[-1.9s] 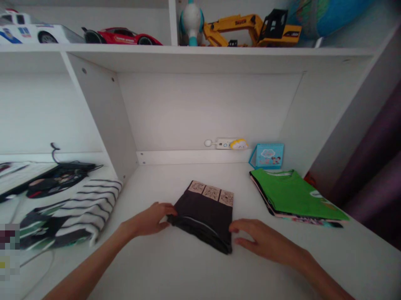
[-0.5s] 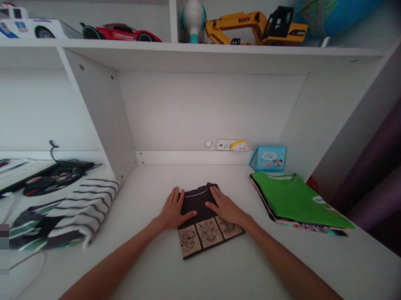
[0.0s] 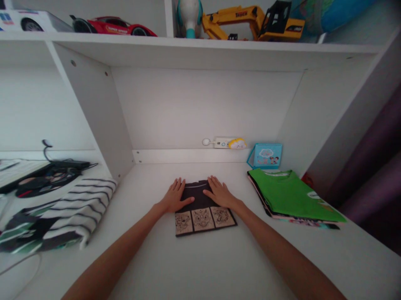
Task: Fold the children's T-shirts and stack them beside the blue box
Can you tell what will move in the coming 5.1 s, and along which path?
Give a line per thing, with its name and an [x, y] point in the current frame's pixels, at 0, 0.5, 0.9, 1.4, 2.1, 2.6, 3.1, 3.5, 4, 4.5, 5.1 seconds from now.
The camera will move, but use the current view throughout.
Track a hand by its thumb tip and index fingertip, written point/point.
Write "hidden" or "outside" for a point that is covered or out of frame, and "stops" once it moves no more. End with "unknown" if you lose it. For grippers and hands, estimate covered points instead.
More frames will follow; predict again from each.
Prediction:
dark T-shirt with beige animal panels: [200, 205] [201, 207] [206, 210] [218, 217] [308, 189] [306, 195] [300, 201] stops
white T-shirt with black stripes: [80, 208] [80, 208] [80, 208] [80, 208] [80, 208] [80, 208] [68, 215] [104, 195] [190, 201] [194, 219] [196, 248]
left hand: [193, 202]/[186, 183] [181, 207]/[180, 199] [186, 207]/[183, 207] [192, 212]/[190, 212] [277, 187]/[269, 176] [276, 198]/[259, 179] [122, 190]/[120, 189] [117, 169]/[116, 173] [180, 203]/[183, 199] [176, 219]/[186, 215] [162, 189]/[163, 190]
right hand: [204, 193]/[208, 180] [221, 205]/[223, 195] [224, 206]/[225, 204] [226, 205]/[226, 206] [318, 187]/[314, 182] [271, 185]/[272, 174] [278, 185]/[280, 181] [254, 187]/[252, 183] [235, 206]/[229, 199] [227, 201]/[225, 199] outside

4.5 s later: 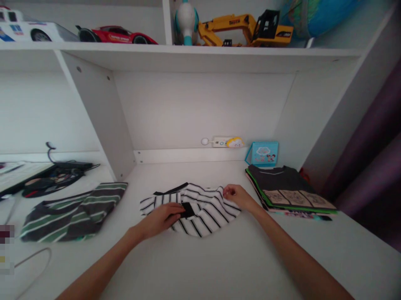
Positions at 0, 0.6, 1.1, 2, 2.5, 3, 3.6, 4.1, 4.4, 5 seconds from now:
white T-shirt with black stripes: [194, 209] [197, 234] [202, 231] [224, 184] [211, 221] [202, 131] [198, 211] [198, 212] [198, 211] [194, 206]
left hand: [178, 211]/[187, 208] [164, 186]/[164, 187] [191, 247]/[198, 232] [172, 209]/[188, 182] unknown
right hand: [225, 195]/[224, 194] outside [233, 223]/[230, 225] [259, 149]/[251, 150] [311, 188]/[301, 188] [286, 122]/[277, 115] [266, 244]/[257, 239] [237, 202]/[232, 195] [224, 198]/[223, 187] [192, 171]/[197, 166]

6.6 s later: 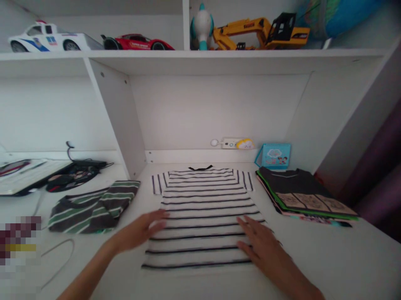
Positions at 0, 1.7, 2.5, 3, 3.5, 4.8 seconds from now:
white T-shirt with black stripes: [206, 212] [217, 212] [216, 212] [215, 213] [215, 213] [201, 213]
left hand: [164, 220]/[170, 211] [200, 164]/[199, 166] [200, 181]/[194, 172] unknown

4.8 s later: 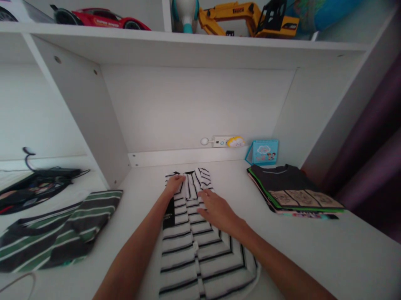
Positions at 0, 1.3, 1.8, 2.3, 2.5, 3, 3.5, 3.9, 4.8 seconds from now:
white T-shirt with black stripes: [194, 223] [197, 221] [197, 222] [195, 223] [196, 224] [197, 228] [198, 247] [195, 210] [196, 208]
left hand: [184, 177]/[184, 181] [214, 178]/[212, 175] [207, 168]/[208, 166] [215, 185]/[210, 175] [207, 187]/[201, 175] [190, 281]/[196, 234] [140, 295]/[156, 271] [177, 190]/[173, 193] [182, 195]/[180, 182]
right hand: [201, 210]/[198, 199] [216, 290]/[209, 280] unknown

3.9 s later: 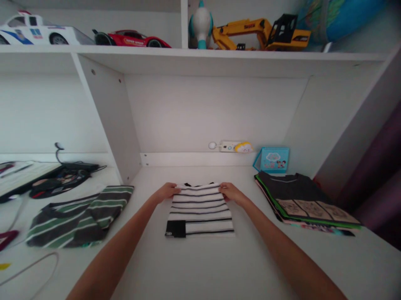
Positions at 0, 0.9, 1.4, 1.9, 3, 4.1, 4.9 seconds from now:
white T-shirt with black stripes: [200, 210] [200, 208] [201, 207] [207, 185] [195, 227] [195, 226] [199, 227]
left hand: [184, 189]/[180, 191] [188, 194]/[188, 182] [182, 187]/[181, 181] [184, 170]/[184, 166] [207, 204]/[210, 202] [187, 201]/[182, 189] [175, 221]/[169, 214]
right hand: [218, 188]/[220, 191] [214, 194]/[214, 183] [219, 187]/[218, 184] [227, 168]/[229, 165] [211, 281]/[201, 270] [198, 195]/[203, 185] [221, 216]/[223, 207]

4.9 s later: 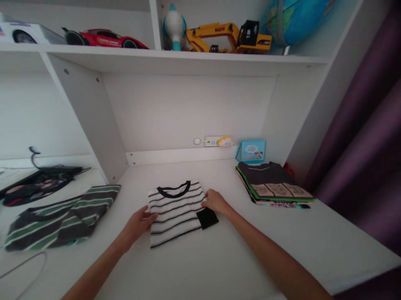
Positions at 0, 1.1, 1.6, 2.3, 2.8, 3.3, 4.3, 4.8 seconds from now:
white T-shirt with black stripes: [180, 213] [273, 179] [268, 181] stops
green and gray striped T-shirt: [65, 219] [65, 219] [65, 219] [73, 219] [183, 210] [203, 218] [220, 169] [196, 143]
right hand: [204, 205]/[206, 197] [297, 177]/[297, 176] [273, 172]/[275, 163] unknown

